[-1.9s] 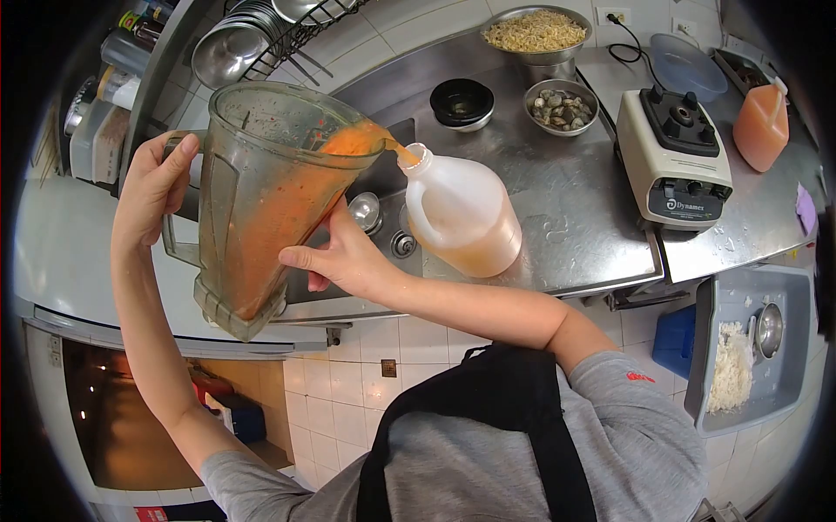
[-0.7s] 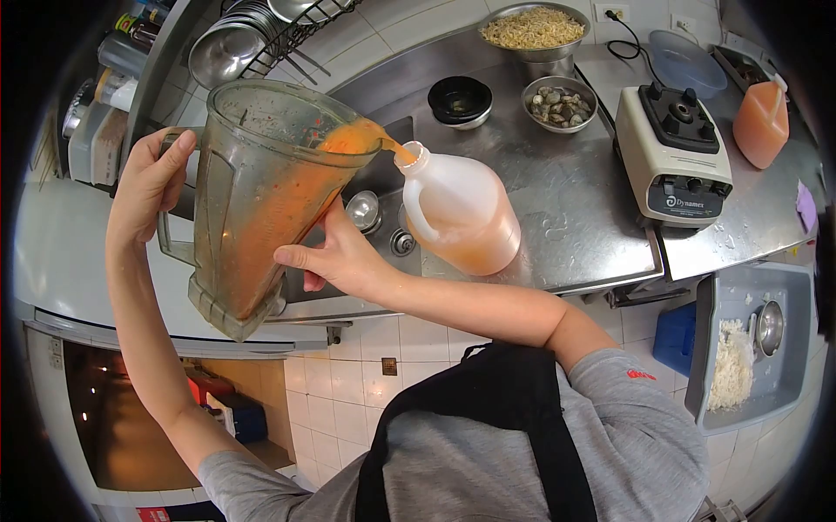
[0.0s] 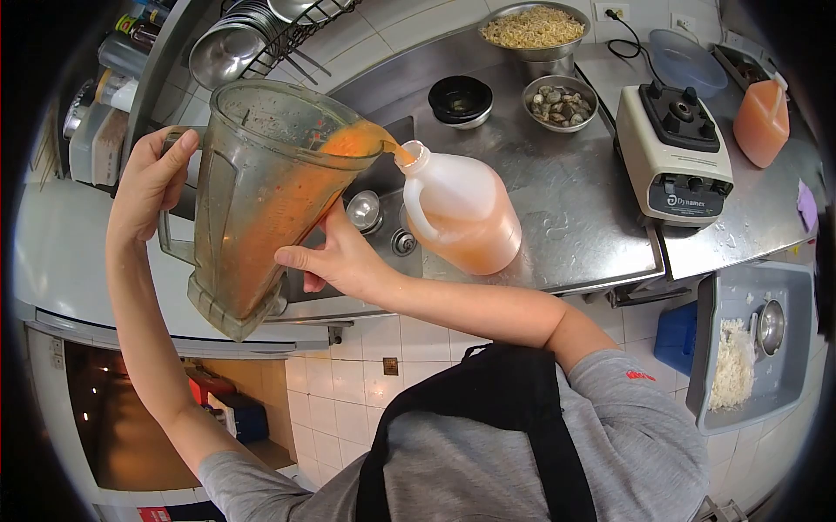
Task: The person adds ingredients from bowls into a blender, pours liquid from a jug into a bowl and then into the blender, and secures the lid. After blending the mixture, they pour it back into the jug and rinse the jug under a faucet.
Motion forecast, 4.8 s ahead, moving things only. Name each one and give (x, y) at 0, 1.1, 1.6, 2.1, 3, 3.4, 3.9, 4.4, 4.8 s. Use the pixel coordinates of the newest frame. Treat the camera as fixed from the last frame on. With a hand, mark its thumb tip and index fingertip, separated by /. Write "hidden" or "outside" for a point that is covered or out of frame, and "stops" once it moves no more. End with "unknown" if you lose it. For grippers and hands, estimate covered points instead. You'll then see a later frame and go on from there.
translucent blender pitcher: (268, 196) (270, 193) (274, 193) (303, 214) (284, 223) (289, 209) (291, 199) (291, 194) (290, 191)
red jug cap: (311, 282) (313, 280) (316, 280) (351, 278) (336, 261) (331, 280) (328, 278) stops
left hand: (194, 127)/(192, 153) (201, 122)/(192, 149) (204, 122)/(200, 147) (223, 194)/(227, 215) (210, 212)/(218, 230) (213, 174)/(214, 195) (223, 148)/(221, 167) (227, 138)/(220, 159) (228, 132)/(227, 147)
right hand: (278, 255)/(310, 188) (282, 251)/(309, 187) (285, 250)/(311, 188) (314, 259)/(342, 187) (292, 246)/(324, 186) (297, 253)/(327, 196) (299, 246)/(328, 195) (300, 241)/(330, 193) (300, 237)/(331, 189)

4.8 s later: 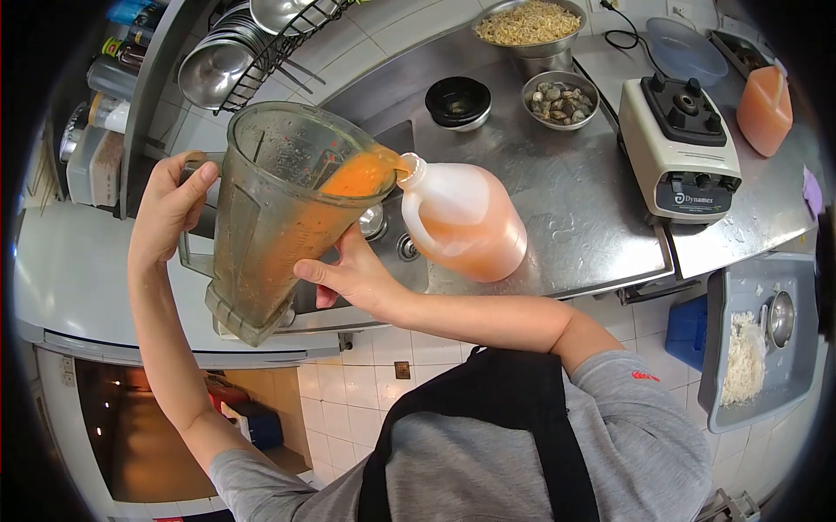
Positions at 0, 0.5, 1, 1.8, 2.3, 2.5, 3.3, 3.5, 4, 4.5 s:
left hand: (216, 161)/(217, 174) (215, 159)/(217, 173) (213, 159)/(215, 171) (208, 152)/(209, 168) (209, 148)/(208, 164) (208, 148)/(207, 164) (209, 144)/(201, 166) (210, 143)/(194, 168) (213, 141)/(197, 167) (215, 137)/(199, 163)

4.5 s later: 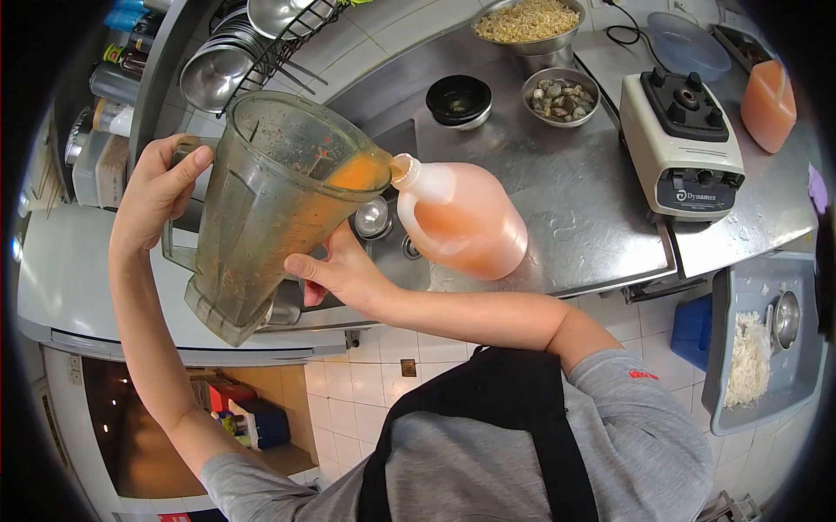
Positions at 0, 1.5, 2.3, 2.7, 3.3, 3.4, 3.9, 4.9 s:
translucent blender pitcher: (274, 207) (273, 208) (271, 265) (266, 252) (268, 215) (266, 209) (265, 195) (258, 182)
red jug cap: (312, 294) (311, 292) (329, 284) (336, 280) (319, 288) (316, 287) (307, 283) (294, 276)
left hand: (211, 144)/(199, 168) (222, 132)/(201, 158) (217, 274)/(231, 289) (203, 225)/(210, 243) (215, 156)/(206, 177) (217, 151)/(205, 172) (226, 125)/(202, 147) (246, 90)/(204, 112)
right hand: (287, 258)/(312, 203) (293, 251)/(309, 205) (283, 276)/(308, 207) (288, 272)/(314, 211) (288, 259)/(312, 212) (286, 258)/(309, 213) (281, 245)/(303, 205) (277, 229)/(290, 201)

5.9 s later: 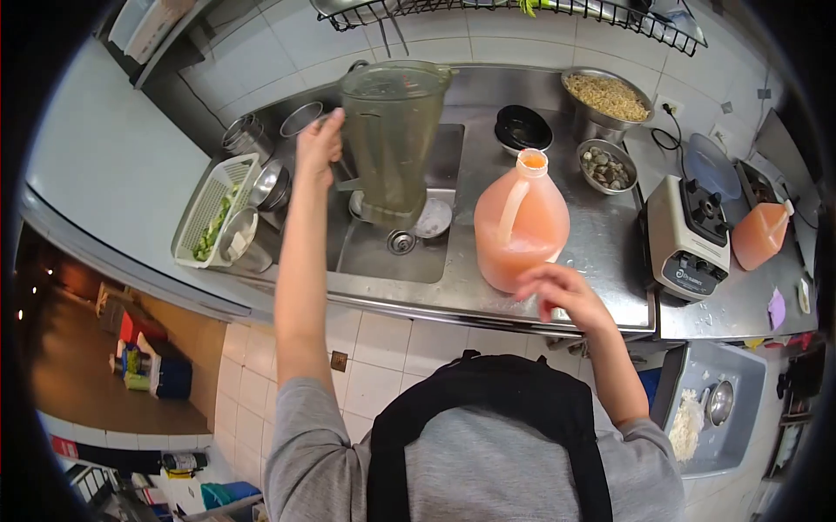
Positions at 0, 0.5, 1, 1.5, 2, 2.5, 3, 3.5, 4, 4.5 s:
translucent blender pitcher: (392, 140) (482, 136) (487, 130) stops
large plastic gallon jug: (520, 224) (520, 224) (520, 224) (527, 230) (526, 230) (510, 231) (489, 239) (400, 221) (360, 217) (385, 195)
red jug cap: (540, 259) (615, 290) (531, 154) (531, 160) (530, 154) (516, 161) (481, 166) (390, 165) (354, 166) (370, 146)
left hand: (341, 109)/(336, 125) (450, 122)/(443, 139) (435, 163)/(430, 157) (518, 207)/(524, 208) (509, 202)/(518, 210) (484, 185)/(488, 202) (474, 187)/(486, 190) (348, 173)/(358, 179) (347, 175)/(356, 185) (373, 156)/(378, 164)
right hand: (541, 282)/(525, 279) (623, 285)/(628, 270) (537, 168)/(519, 130) (524, 144)/(504, 118) (527, 171)/(522, 144) (504, 172)/(523, 154) (478, 187)/(485, 159) (333, 154)/(348, 147) (395, 108)/(407, 103) (365, 131)/(365, 130)

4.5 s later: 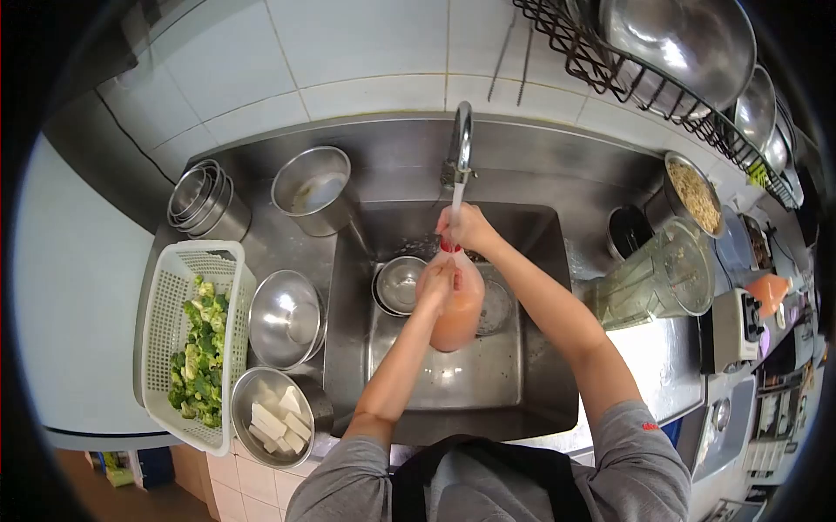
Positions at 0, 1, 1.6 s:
large plastic gallon jug: (453, 300) (444, 299) (450, 369)
red jug cap: (451, 244) (454, 258) (472, 343)
left hand: (449, 256)/(460, 270) (443, 270)/(451, 276) (457, 349)/(459, 368)
right hand: (450, 223)/(447, 221) (486, 184)/(485, 174) (475, 167)/(474, 165)

